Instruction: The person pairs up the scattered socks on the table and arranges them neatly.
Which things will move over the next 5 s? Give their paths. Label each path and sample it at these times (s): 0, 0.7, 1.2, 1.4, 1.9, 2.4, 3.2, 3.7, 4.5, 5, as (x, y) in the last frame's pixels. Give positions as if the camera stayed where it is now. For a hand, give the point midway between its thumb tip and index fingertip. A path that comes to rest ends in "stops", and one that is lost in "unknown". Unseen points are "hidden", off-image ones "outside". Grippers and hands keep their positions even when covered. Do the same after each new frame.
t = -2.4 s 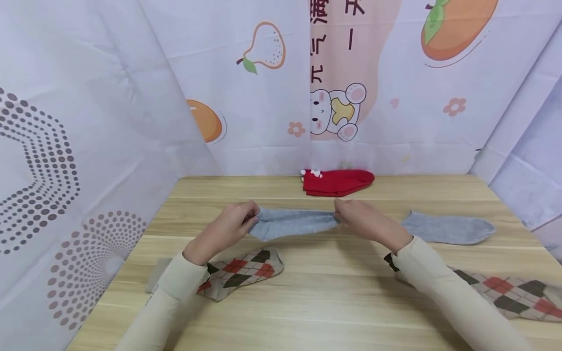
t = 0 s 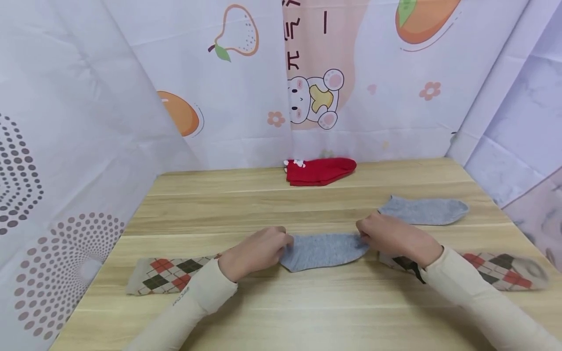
gray ankle sock: (323, 251) (345, 253) stops
gray ankle sock: (424, 212) (424, 212) (424, 212) (424, 212) (424, 212) (424, 212) (440, 208) (432, 207) (427, 183) (420, 177)
left hand: (284, 250) (323, 231) (358, 222) (371, 219) (397, 205) (399, 199) (396, 204) (389, 195) (376, 181) (367, 172)
right hand: (365, 240) (384, 216) (412, 204) (419, 202) (432, 198) (442, 192) (462, 201) (456, 198) (452, 167) (438, 169)

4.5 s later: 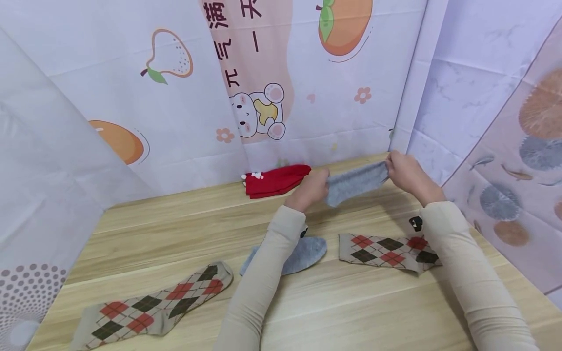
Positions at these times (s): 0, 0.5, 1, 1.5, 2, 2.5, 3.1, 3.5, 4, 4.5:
gray ankle sock: (357, 182) (348, 178) (332, 192) (304, 205) (279, 226) (269, 246) (271, 253) (274, 259) (279, 256) (277, 253)
left hand: (325, 184) (314, 177) (295, 195) (267, 212) (247, 237) (242, 254) (244, 260) (246, 263) (249, 254) (271, 275)
right hand: (388, 162) (377, 165) (362, 175) (344, 185) (327, 204) (318, 222) (318, 233) (317, 239) (320, 238) (298, 267)

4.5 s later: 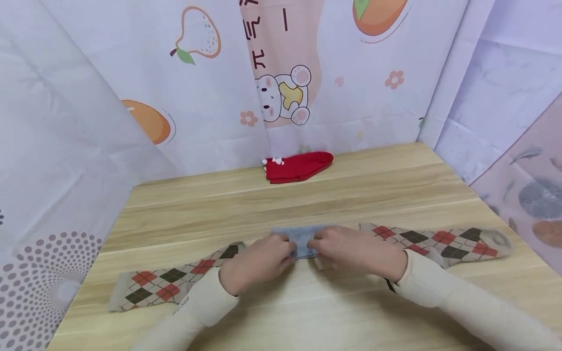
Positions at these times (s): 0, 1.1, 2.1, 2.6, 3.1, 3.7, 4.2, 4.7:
gray ankle sock: (302, 240) (302, 217) (297, 190) stops
left hand: (292, 260) (294, 237) (289, 207) (280, 210) (223, 237) (155, 255) (116, 275) (116, 266)
right hand: (319, 255) (316, 230) (310, 194) (298, 200) (265, 224) (240, 242) (225, 251) (233, 258)

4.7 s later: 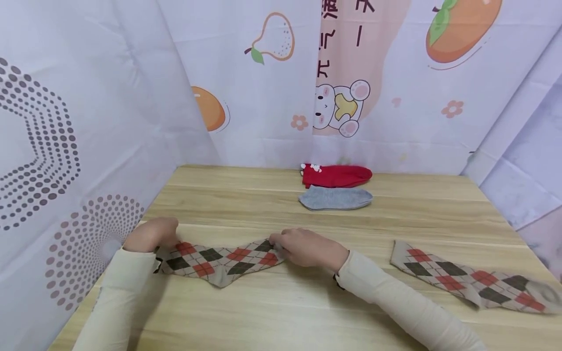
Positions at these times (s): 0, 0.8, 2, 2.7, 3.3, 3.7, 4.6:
beige argyle sock: (219, 264) (227, 259) (275, 232) (316, 212) (341, 213) (348, 220) (345, 219)
left hand: (165, 240) (170, 243) (214, 216) (249, 202) (280, 203) (293, 209) (294, 205)
right hand: (273, 252) (285, 246) (335, 233) (373, 204) (395, 209) (403, 212) (397, 213)

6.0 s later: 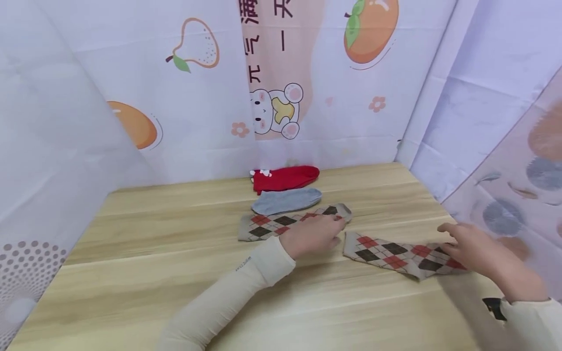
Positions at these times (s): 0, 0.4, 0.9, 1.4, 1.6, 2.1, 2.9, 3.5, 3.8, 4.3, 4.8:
beige argyle sock: (413, 258) (413, 258) (408, 258) (416, 258) (418, 260) (401, 266) (370, 259) (331, 239) (310, 227) (291, 221) (298, 222)
left hand: (339, 235) (351, 241) (349, 241) (352, 242) (353, 240) (332, 253) (302, 250) (268, 237) (248, 228) (236, 220) (245, 224)
right hand: (444, 241) (469, 251) (470, 256) (487, 255) (495, 260) (475, 261) (439, 252) (394, 228) (368, 216) (345, 209) (348, 210)

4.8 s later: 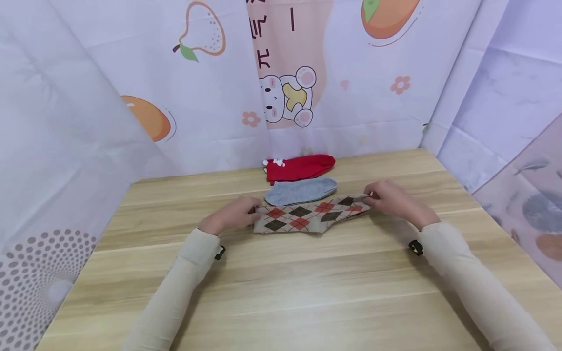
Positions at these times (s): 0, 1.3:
left hand: (258, 217) (281, 225)
right hand: (366, 202) (330, 216)

